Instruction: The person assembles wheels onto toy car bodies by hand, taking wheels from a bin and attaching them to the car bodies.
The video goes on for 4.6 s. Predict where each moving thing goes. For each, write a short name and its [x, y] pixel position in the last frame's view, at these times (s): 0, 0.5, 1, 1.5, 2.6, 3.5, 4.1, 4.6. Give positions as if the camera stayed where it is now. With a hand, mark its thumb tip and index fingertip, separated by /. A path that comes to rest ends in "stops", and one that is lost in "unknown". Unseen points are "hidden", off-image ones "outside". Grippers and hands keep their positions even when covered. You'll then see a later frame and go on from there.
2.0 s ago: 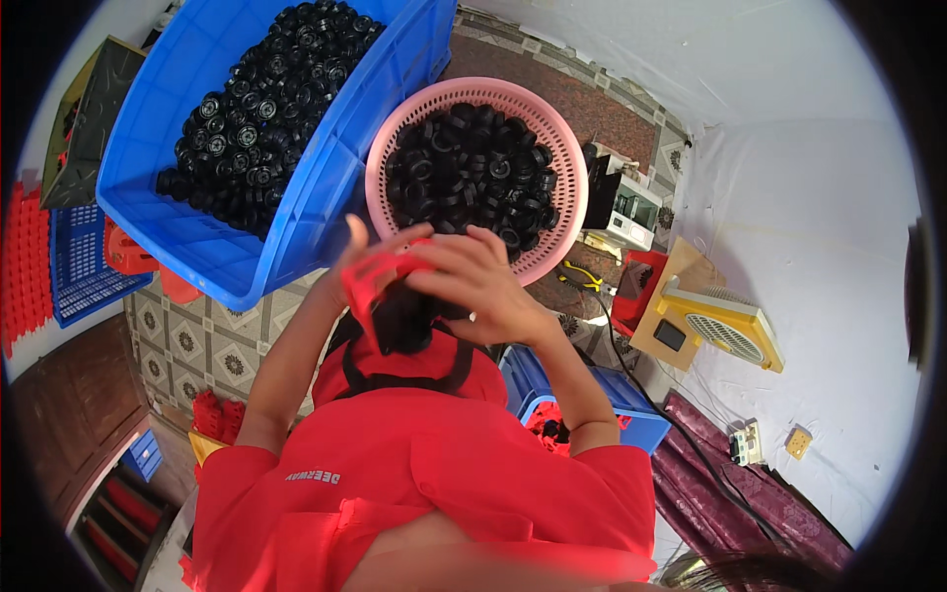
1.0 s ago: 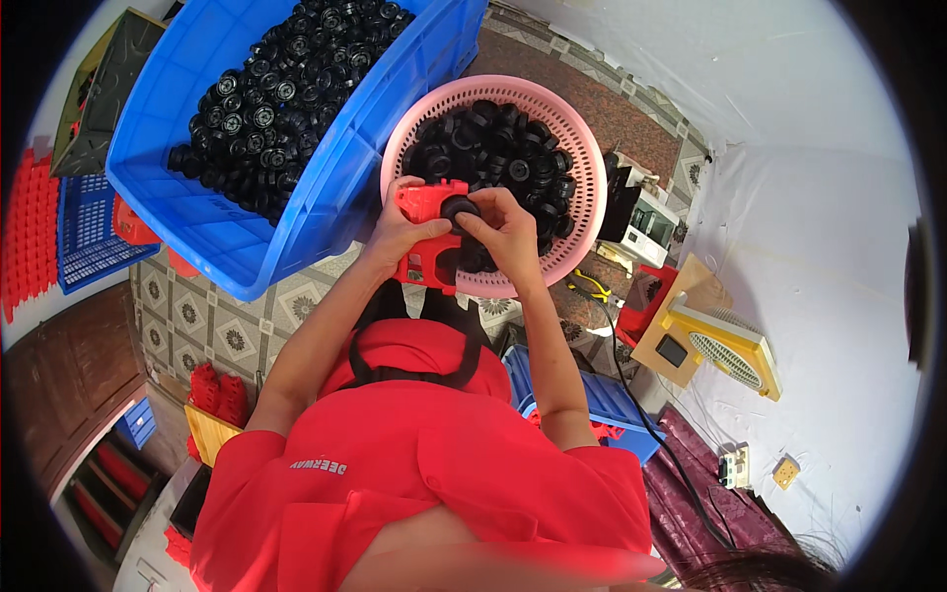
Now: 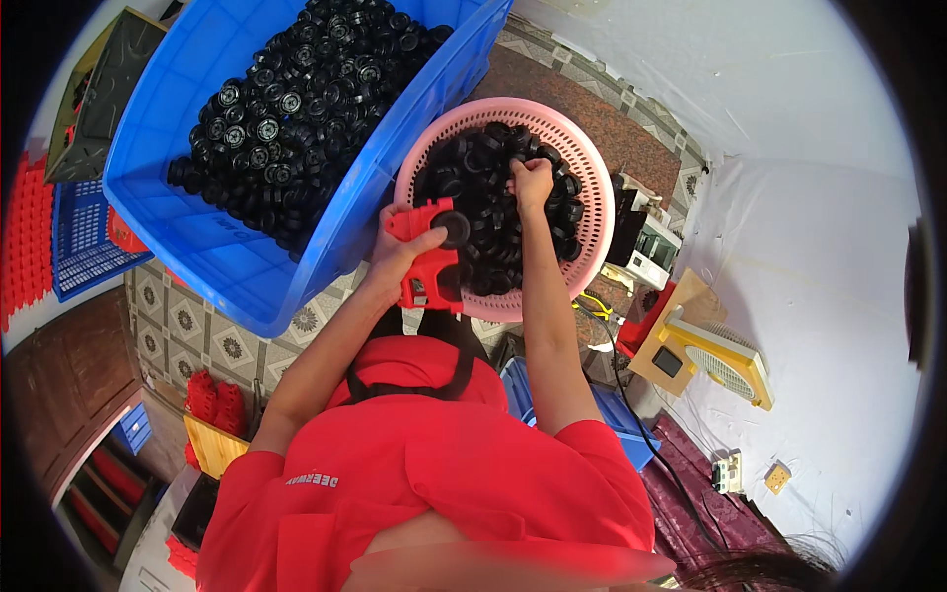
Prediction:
red toy car body: [429, 256] [463, 239] [480, 238] hidden hidden hidden hidden hidden
red toy car body: hidden hidden hidden hidden [581, 411] [496, 379] [412, 311] [437, 290]
black toy wheel: [451, 228] [491, 213] [524, 228] hidden hidden hidden hidden hidden
black toy wheel: hidden [491, 266] [522, 308] hidden hidden hidden hidden hidden
left hand: [445, 233]/[415, 205] [480, 215]/[447, 183] [508, 327]/[454, 212] unknown
right hand: [516, 157]/[530, 163] [500, 269]/[497, 244] [527, 305]/[542, 224] [425, 284]/[430, 245] [569, 397]/[597, 414] [494, 417]/[516, 404] [493, 203]/[497, 194] [474, 267]/[472, 256]

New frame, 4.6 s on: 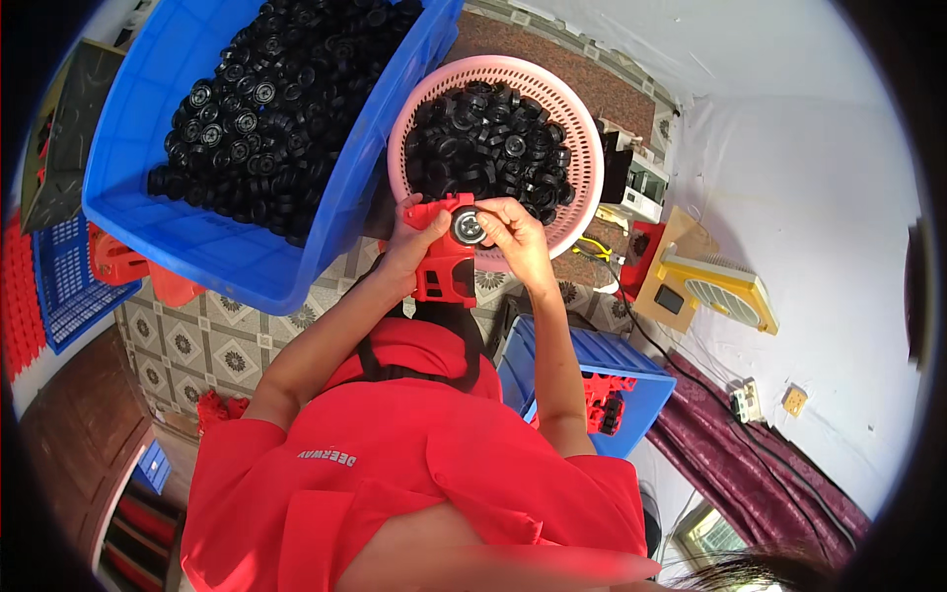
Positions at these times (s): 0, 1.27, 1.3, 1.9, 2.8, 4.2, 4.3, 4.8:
red toy car body: [444, 249] [444, 197] [447, 198] [451, 201] [422, 256] [442, 242] [434, 240] [441, 189]
black toy wheel: [469, 225] [458, 165] [463, 167] [468, 171] [462, 239] hidden hidden hidden
black toy wheel: hidden [482, 214] [484, 215] [484, 223] [445, 295] hidden hidden hidden
black toy wheel: hidden hidden hidden hidden hidden [462, 214] [453, 212] [453, 154]
left hand: [446, 213]/[422, 196] [453, 170]/[413, 153] [456, 169]/[415, 150] [480, 227]/[448, 190] [385, 231]/[420, 192] [454, 229]/[426, 193] [445, 223]/[417, 196] [449, 166]/[412, 151]
right hand: [480, 216]/[476, 207] [491, 206]/[492, 195] [489, 211]/[490, 200] [484, 214]/[470, 184] [457, 107]/[468, 100] [473, 200]/[460, 168] [460, 176]/[449, 166] [495, 188]/[494, 172]

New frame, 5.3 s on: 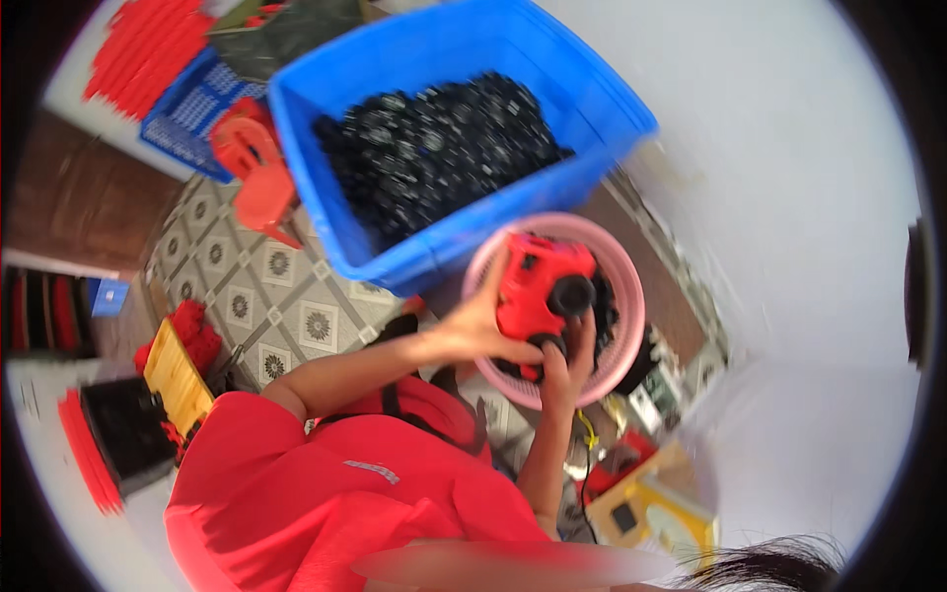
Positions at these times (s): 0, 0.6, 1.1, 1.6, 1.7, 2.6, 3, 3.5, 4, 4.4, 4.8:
red toy car body: [539, 296] outside hidden hidden hidden hidden hidden hidden hidden hidden hidden
red toy car body: hidden hidden [521, 564] [508, 552] [508, 551] [451, 397] [472, 330] [491, 345] [481, 342] [497, 294] [513, 294]
black toy wheel: hidden hidden hidden hidden hidden hidden hidden [513, 347] [495, 327] [512, 275] [528, 277]
black toy wheel: hidden hidden hidden hidden hidden hidden hidden hidden hidden [552, 318] [524, 321]
left hand: [532, 353]/[507, 240] outside [408, 435]/[453, 439] [433, 497]/[449, 486] [437, 503]/[454, 492] [445, 391]/[481, 363] [483, 325]/[484, 295] [500, 346]/[497, 304] [485, 327]/[475, 306] [503, 276]/[484, 260] [519, 281]/[492, 253]
right hand: [544, 346]/[586, 296] [463, 337]/[476, 316] [510, 488]/[512, 486] [505, 525]/[498, 550] [500, 527]/[494, 545] [555, 356]/[572, 347] [573, 322]/[581, 322] [523, 346]/[544, 330] [531, 292]/[541, 281] [557, 321]/[563, 308] [531, 337]/[546, 319]

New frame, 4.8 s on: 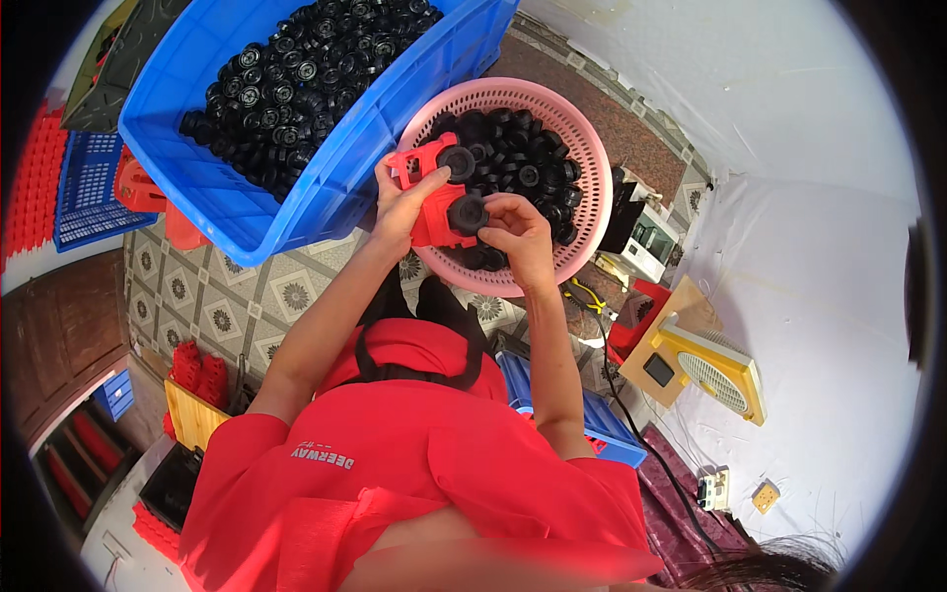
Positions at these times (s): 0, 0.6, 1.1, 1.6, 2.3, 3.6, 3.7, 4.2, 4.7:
red toy car body: [435, 194] [438, 205] [463, 211] [439, 224] [434, 225] [419, 238] [417, 243] [408, 228] [442, 197]
black toy wheel: [456, 163] [462, 177] [474, 229] [463, 261] hidden hidden hidden hidden hidden
black toy wheel: [468, 215] [466, 232] [482, 271] [476, 210] hidden hidden hidden hidden hidden
black toy wheel: hidden hidden hidden hidden [529, 199] [446, 217] [442, 221] [427, 202] [462, 166]
left hand: [445, 172]/[407, 154] [449, 212]/[406, 159] [362, 203]/[411, 157] [417, 215]/[440, 177] [440, 198]/[420, 178] [436, 224]/[400, 177] [437, 226]/[407, 182] [422, 205]/[415, 186] [455, 170]/[422, 146]
right hand: [483, 229]/[492, 203] [472, 229]/[467, 198] [492, 271]/[491, 202] [530, 154]/[533, 131] [522, 197]/[524, 182] [455, 226]/[457, 202] [452, 227]/[470, 177] [475, 157]/[473, 138] [489, 226]/[489, 214]

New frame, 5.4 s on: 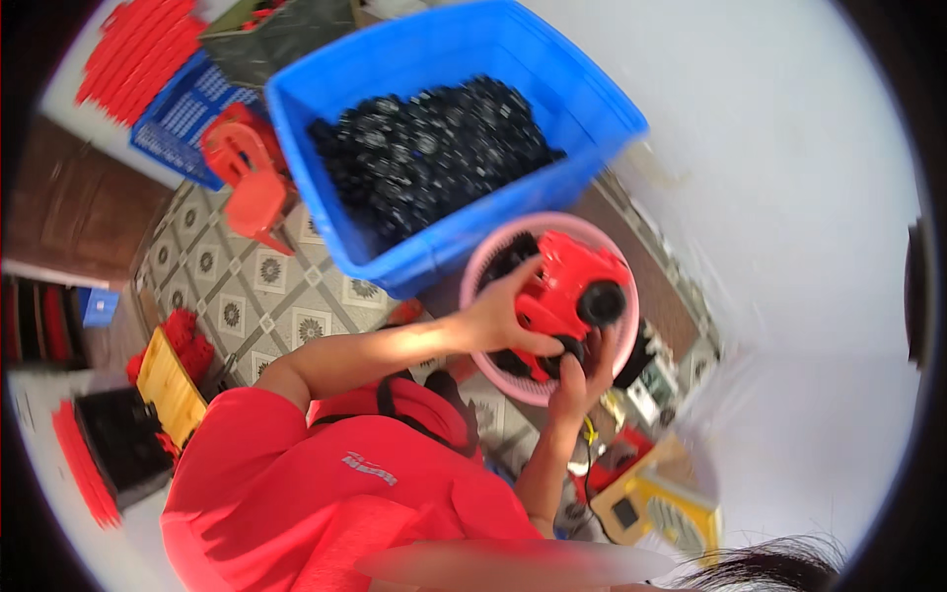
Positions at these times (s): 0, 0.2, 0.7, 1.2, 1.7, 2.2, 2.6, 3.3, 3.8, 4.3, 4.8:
red toy car body: [564, 300] [438, 181] outside hidden hidden hidden hidden hidden hidden hidden hidden
red toy car body: hidden hidden hidden hidden [515, 521] [508, 550] [467, 429] [468, 334] [475, 345] [471, 335] [495, 294]
black toy wheel: [601, 303] [506, 157] hidden hidden hidden hidden hidden hidden hidden hidden hidden
black toy wheel: [562, 355] [498, 238] hidden hidden hidden hidden hidden hidden hidden hidden hidden
black toy wheel: hidden hidden hidden hidden hidden hidden hidden [543, 331] [500, 343] [493, 321] [517, 276]
left hand: [554, 351]/[544, 256] [471, 219]/[469, 166] [400, 32]/[424, 12] [418, 489]/[431, 492] [435, 501]/[440, 494] [501, 523]/[517, 500] [480, 428]/[496, 408] [486, 310]/[479, 292] [495, 342]/[495, 302] [489, 321]/[473, 293] [514, 279]/[487, 249]
right hand: [564, 355]/[604, 313] [552, 355]/[575, 272] [467, 354]/[483, 344] [495, 495]/[500, 496] [510, 501]/[519, 516] [469, 556]/[488, 557] [492, 480]/[506, 474] [552, 330]/[553, 326] [509, 334]/[521, 314] [529, 284]/[529, 286] [556, 324]/[563, 315]

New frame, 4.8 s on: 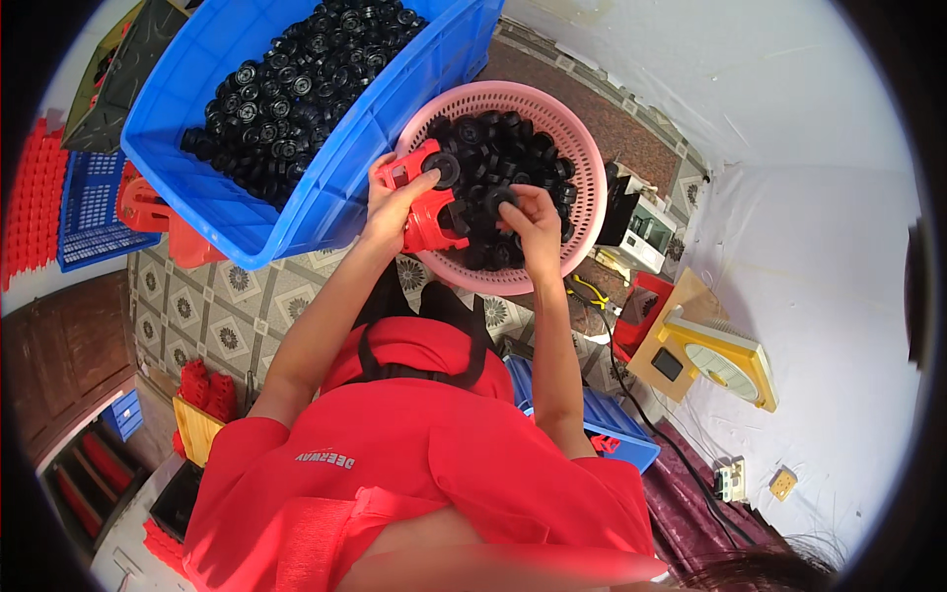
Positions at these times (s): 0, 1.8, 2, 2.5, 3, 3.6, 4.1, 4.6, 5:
red toy car body: [425, 198] [457, 225] [445, 220] [446, 231] [438, 225] [419, 244] [429, 228] [443, 203] [474, 189]
black toy wheel: [441, 169] [477, 266] [472, 256] hidden hidden hidden hidden hidden hidden
black toy wheel: hidden hidden [531, 202] [475, 216] [467, 208] [448, 227] [454, 208] [464, 177] [500, 163]
left hand: [435, 174]/[398, 155] [416, 217]/[455, 182] [427, 189]/[440, 169] [454, 214]/[438, 176] [447, 209]/[430, 163] [440, 235]/[422, 183] [450, 219]/[423, 175] [460, 183]/[433, 158] [493, 171]/[454, 136]
right hand: [508, 202]/[513, 190] [562, 178]/[575, 179] [528, 214]/[535, 200] [483, 222]/[485, 199] [477, 215]/[483, 193] [458, 237]/[460, 199] [450, 198]/[460, 177] [524, 178]/[536, 163] [506, 219]/[509, 202]

